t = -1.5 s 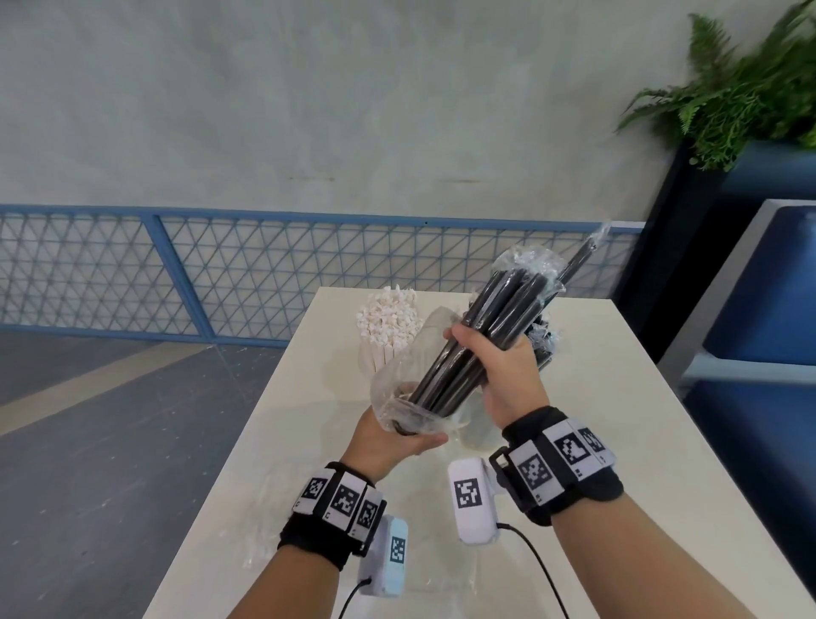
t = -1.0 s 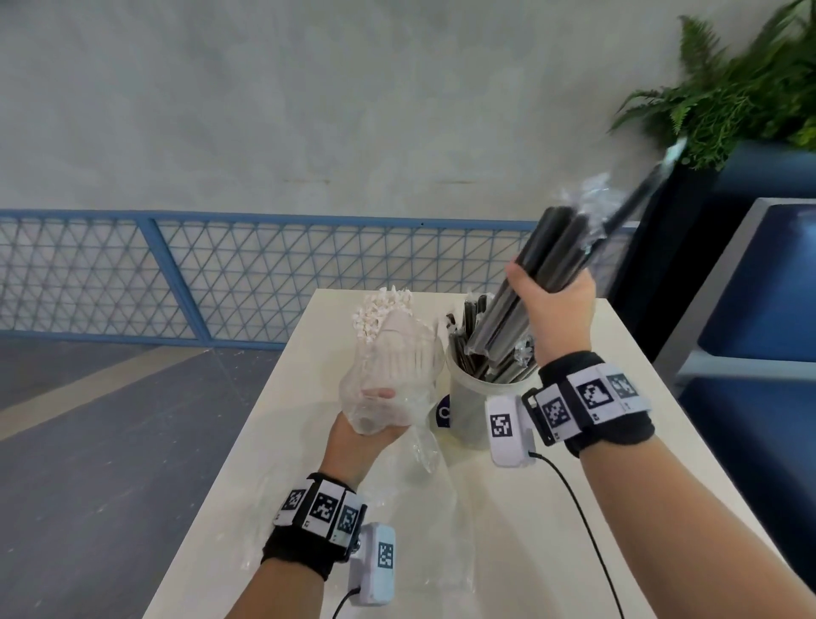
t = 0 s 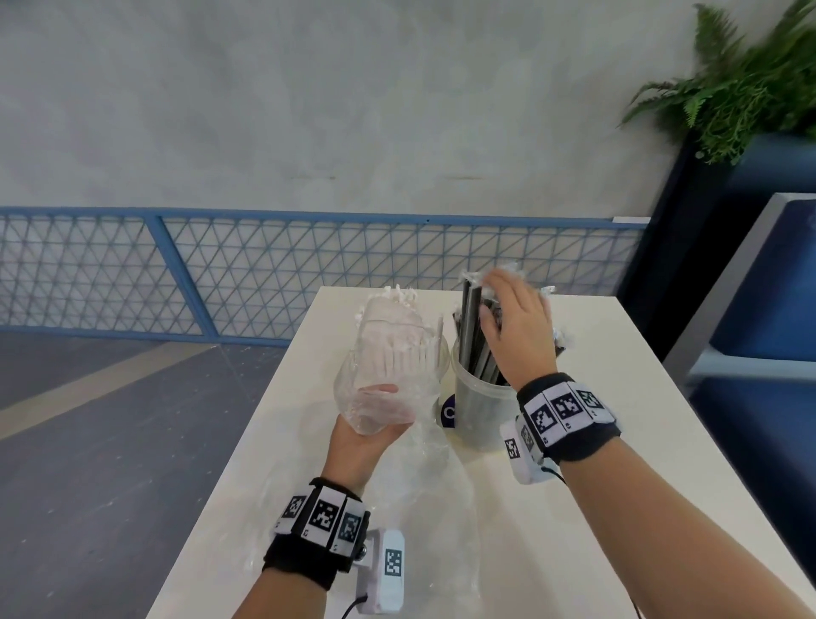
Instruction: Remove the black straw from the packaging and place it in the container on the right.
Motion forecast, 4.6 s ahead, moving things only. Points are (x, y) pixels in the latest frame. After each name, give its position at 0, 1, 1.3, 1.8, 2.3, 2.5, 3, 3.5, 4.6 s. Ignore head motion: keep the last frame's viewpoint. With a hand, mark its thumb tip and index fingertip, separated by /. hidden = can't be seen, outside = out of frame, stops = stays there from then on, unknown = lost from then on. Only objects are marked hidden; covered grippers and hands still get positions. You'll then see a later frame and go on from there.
bundle of wrapped black straws: (485, 325) (498, 328) (498, 328) (498, 328) (498, 328) (498, 328) (498, 328) (498, 328) (505, 316)
clear plastic straw bag: (385, 368) (384, 470) (393, 485) (379, 543) (373, 527) (364, 523) (374, 532) (374, 522) (374, 522)
left hand: (417, 423)/(398, 393) (336, 442)/(322, 432) (282, 442)/(276, 472) (333, 467)/(325, 488) (334, 445)/(326, 436) (403, 553)/(392, 491) outside/(385, 498) (486, 419)/(457, 362) (531, 334)/(475, 266)
right hand: (484, 305)/(487, 279) (474, 460)/(465, 467) (493, 453)/(483, 453) (418, 556)/(422, 497) (425, 562)/(408, 517) (417, 544)/(406, 491) outside/(435, 518) (505, 424)/(539, 387) (499, 320)/(526, 253)

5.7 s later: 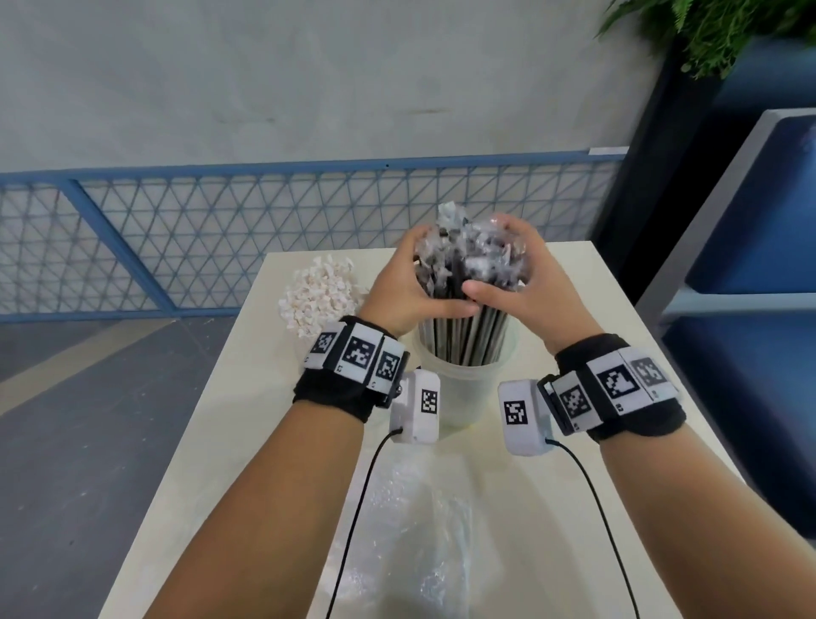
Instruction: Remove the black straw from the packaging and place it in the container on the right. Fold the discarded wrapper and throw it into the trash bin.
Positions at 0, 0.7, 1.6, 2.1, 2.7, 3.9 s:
bundle of wrapped black straws: (468, 283) (464, 319) stops
clear plastic straw bag: (351, 498) (351, 498) (306, 481) (292, 453) (295, 464) hidden
flat clear plastic wrapper: (414, 542) (414, 542) (340, 568) (307, 545) (298, 542) hidden
left hand: (480, 310)/(440, 232) (355, 478)/(350, 422) (248, 498)/(181, 506) (242, 506)/(243, 484) (222, 514)/(231, 491) unknown
right hand: (464, 285)/(490, 221) (387, 443)/(385, 415) (352, 488)/(365, 494) (306, 475)/(322, 446) (337, 479)/(312, 464) unknown

